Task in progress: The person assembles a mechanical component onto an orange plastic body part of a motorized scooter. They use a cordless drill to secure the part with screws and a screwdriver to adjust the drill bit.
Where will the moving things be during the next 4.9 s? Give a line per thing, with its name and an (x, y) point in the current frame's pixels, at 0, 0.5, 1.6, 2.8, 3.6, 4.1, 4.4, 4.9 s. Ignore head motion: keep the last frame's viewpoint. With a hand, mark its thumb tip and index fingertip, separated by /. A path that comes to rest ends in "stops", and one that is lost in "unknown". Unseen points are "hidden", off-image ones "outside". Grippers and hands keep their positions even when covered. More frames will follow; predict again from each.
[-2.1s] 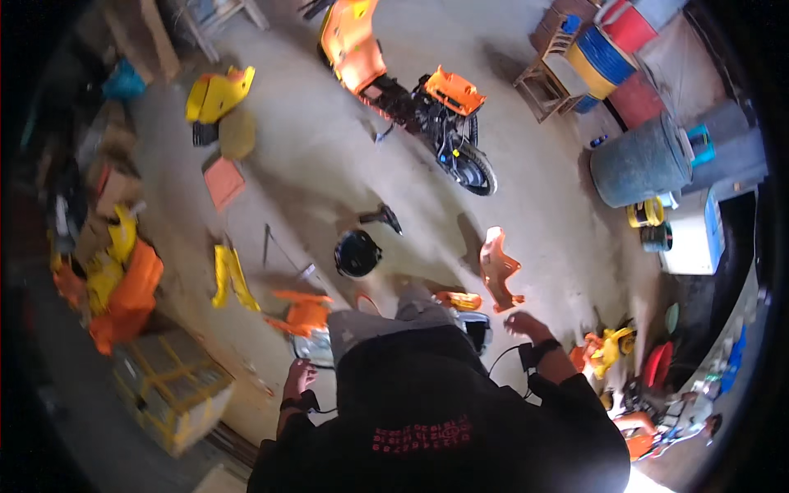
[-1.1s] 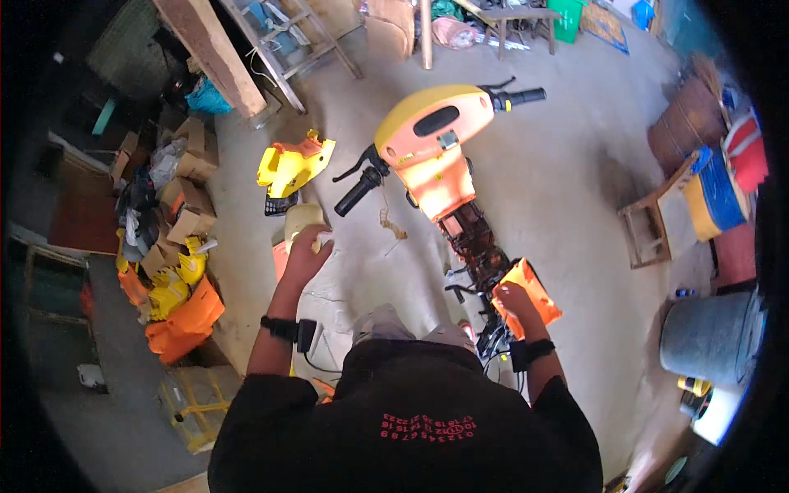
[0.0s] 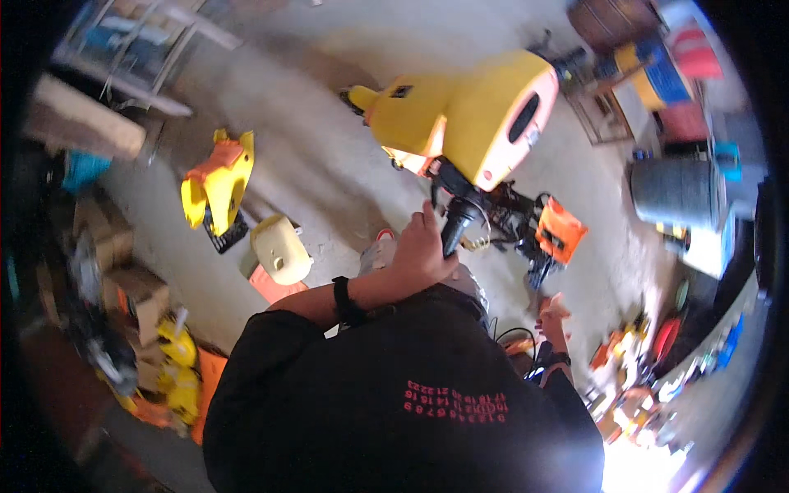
left hand: (455, 249)/(424, 201) (443, 247)/(416, 194) (427, 232)/(427, 182) (514, 219)/(507, 229) (518, 215)/(511, 219) (517, 200)/(512, 202) (477, 207)/(477, 209) (501, 206)/(496, 208)
right hand: (534, 314)/(532, 320) (465, 366)/(459, 367) (450, 370)/(443, 369) (472, 411)/(466, 408) (474, 399)/(466, 398) (479, 399)/(474, 394) (455, 396)/(453, 393) (544, 382)/(537, 375)

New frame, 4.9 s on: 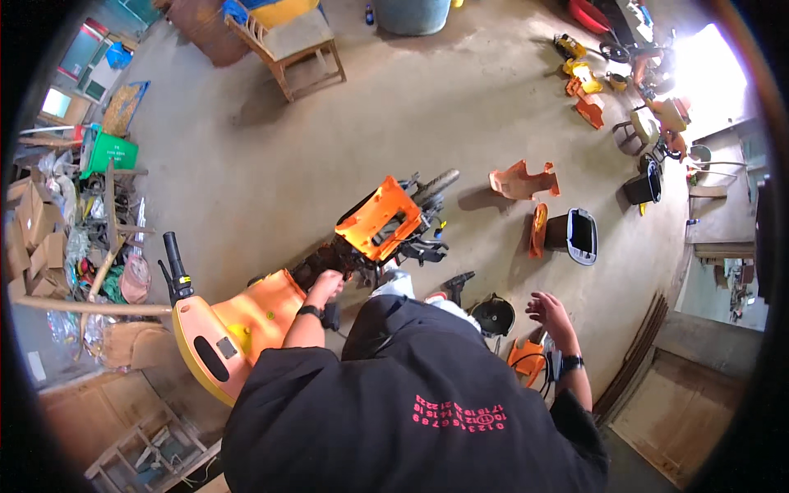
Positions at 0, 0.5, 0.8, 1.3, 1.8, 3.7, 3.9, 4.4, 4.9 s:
orange plastic rear body panel: (380, 219) (381, 223) (380, 222) (397, 224) (400, 224) (386, 221) (391, 217) (392, 222) (399, 211)
black oblong tail light unit: (425, 251) (425, 251) (425, 251) (440, 251) (446, 258) (399, 233) (431, 220) (423, 226) (419, 231)
left hand: (341, 275)/(343, 278) (368, 256)/(367, 247) (360, 246)/(363, 244) (377, 258)/(378, 248) (379, 260)/(377, 248) (374, 263)/(372, 247) (376, 259)/(376, 242) (373, 258)/(371, 245) (380, 242)/(376, 232)
right hand: (542, 294)/(533, 295) (447, 253)/(436, 271) (438, 251)/(425, 259) (444, 241)/(450, 248) (446, 248)/(456, 255) (405, 244)/(400, 227) (423, 230)/(432, 217) (423, 227)/(426, 225) (418, 235)/(419, 229)

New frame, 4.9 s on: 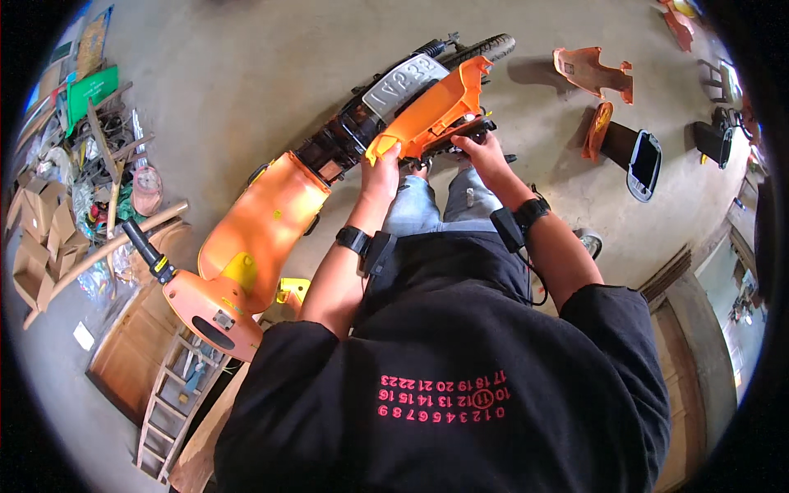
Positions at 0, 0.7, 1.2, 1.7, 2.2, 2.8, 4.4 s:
orange plastic rear body panel: (429, 113) (430, 103) (432, 117) (440, 115) (444, 103) (442, 113) (523, 163)
black oblong tail light unit: (457, 137) (454, 126) (443, 128) (448, 128) (446, 119) (444, 130) (510, 167)
black tubular metal rack: hidden hidden hidden hidden hidden (446, 155) (427, 125)
left hand: (399, 146)/(396, 130) (399, 135)/(401, 123) (403, 147)/(401, 138) (416, 149)/(413, 140) (426, 141)/(420, 125) (417, 141)/(414, 122) (428, 164)/(409, 146)
right hand: (455, 140)/(458, 127) (455, 116)/(456, 119) (441, 120)/(450, 125) (442, 119)/(453, 127) (445, 109)/(457, 128) (477, 120)/(479, 106) (524, 197)/(526, 190)

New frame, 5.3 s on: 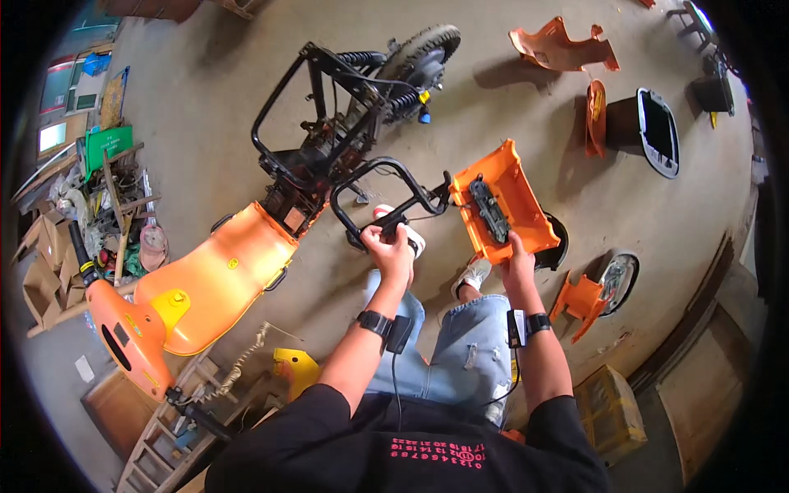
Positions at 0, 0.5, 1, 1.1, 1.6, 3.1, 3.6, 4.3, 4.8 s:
orange plastic rear body panel: (503, 203) (499, 171) (480, 137) (480, 139) (477, 154) (446, 143) (444, 137) (449, 137) (441, 133)
black oblong tail light unit: (488, 210) (486, 178) (468, 144) (469, 144) (467, 161) (437, 149) (431, 144) (436, 141) (428, 136)
black tubular metal rack: (386, 200) (418, 183) (413, 165) (418, 167) (414, 188) stops
small stool with beige seat: hidden hidden hidden hidden hidden hidden (408, 387) (381, 386) (388, 386)
left hand: (401, 224)/(378, 225) (427, 195)/(414, 197) (437, 170)/(428, 171) (442, 176)/(432, 174) (454, 164)/(468, 157) (445, 154)/(447, 150) (448, 151)/(449, 148) (443, 144)/(444, 143) (426, 139)/(427, 139)
right hand: (510, 235)/(512, 231) (507, 193)/(510, 191) (487, 152)/(490, 153) (488, 153)/(492, 154) (481, 169)/(487, 166) (589, 353)/(592, 346) (462, 381)/(461, 380) (376, 355)/(377, 356) (378, 361)/(378, 362)

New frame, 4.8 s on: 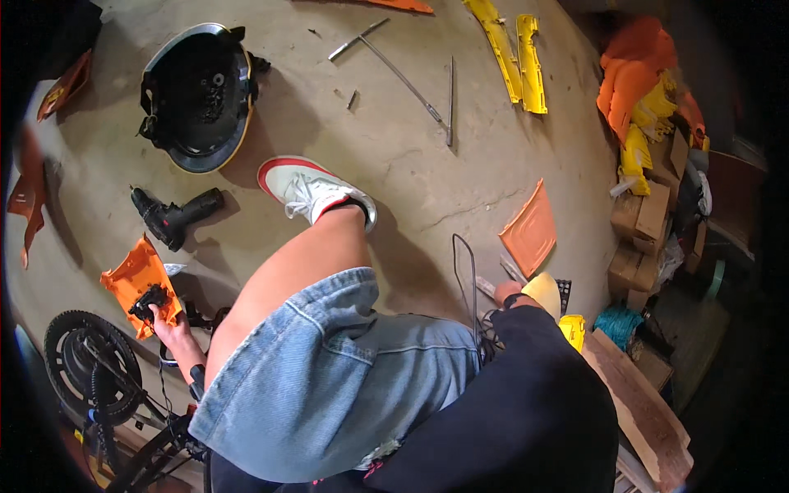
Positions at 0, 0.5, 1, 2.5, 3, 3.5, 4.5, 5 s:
orange plastic rear body panel: (141, 286) (145, 301) (152, 309) (124, 329) (94, 310) (205, 327) (189, 322) (195, 356)
black oblong tail light unit: (149, 302) (154, 316) (159, 322) (142, 349) (112, 327) (203, 344) (192, 342) (194, 371)
small stool with beige seat: (540, 293) (496, 310) (462, 287) hidden hidden (395, 319) stops
black helmet holding screws: (200, 99) (200, 99) (200, 99) (200, 99) (200, 99) (205, 84) (226, 148) (213, 164)
left hand: (151, 307)/(155, 298) (156, 319)/(160, 309) (163, 326)/(168, 318) (143, 352)/(136, 332) (112, 338)/(108, 318) (208, 355)/(204, 343) (194, 350)/(192, 336) (212, 400)/(209, 384)
right hand: (501, 296)/(502, 293) (479, 285)/(482, 285) (441, 281)/(450, 271) unknown

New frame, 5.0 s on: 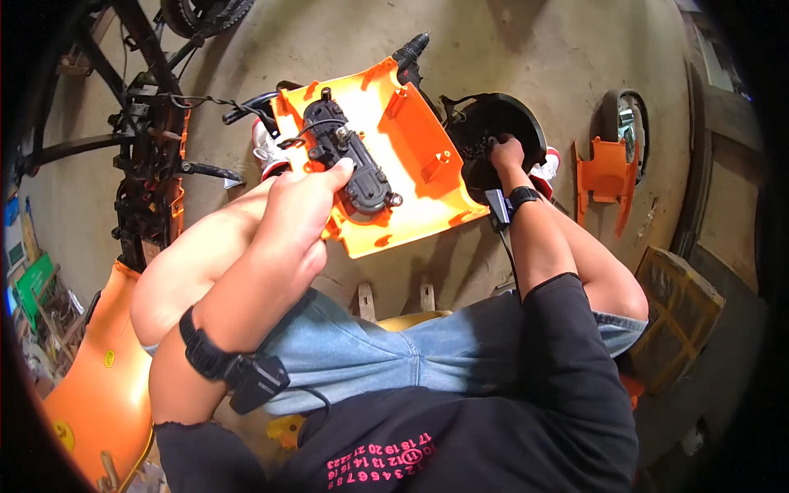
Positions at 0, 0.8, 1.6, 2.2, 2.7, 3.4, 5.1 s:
orange plastic rear body panel: (376, 158) (372, 156) (371, 156) (368, 156) (368, 160) (369, 132) (360, 162)
black oblong tail light unit: (346, 154) (338, 151) (339, 156) (341, 156) (340, 159) (343, 142) (337, 173)
left hand: (315, 180)/(319, 169) (336, 158)/(342, 155) (339, 163)/(341, 155) (298, 186)/(310, 175) (335, 173)/(344, 165) (338, 151)/(346, 142) (323, 162)/(345, 162)
right hand: (493, 139)/(498, 136) (483, 146)/(488, 142) (473, 141)/(470, 135) (477, 138)/(476, 136) (485, 120)/(486, 124) (432, 144)/(425, 147) (352, 214)/(366, 209)

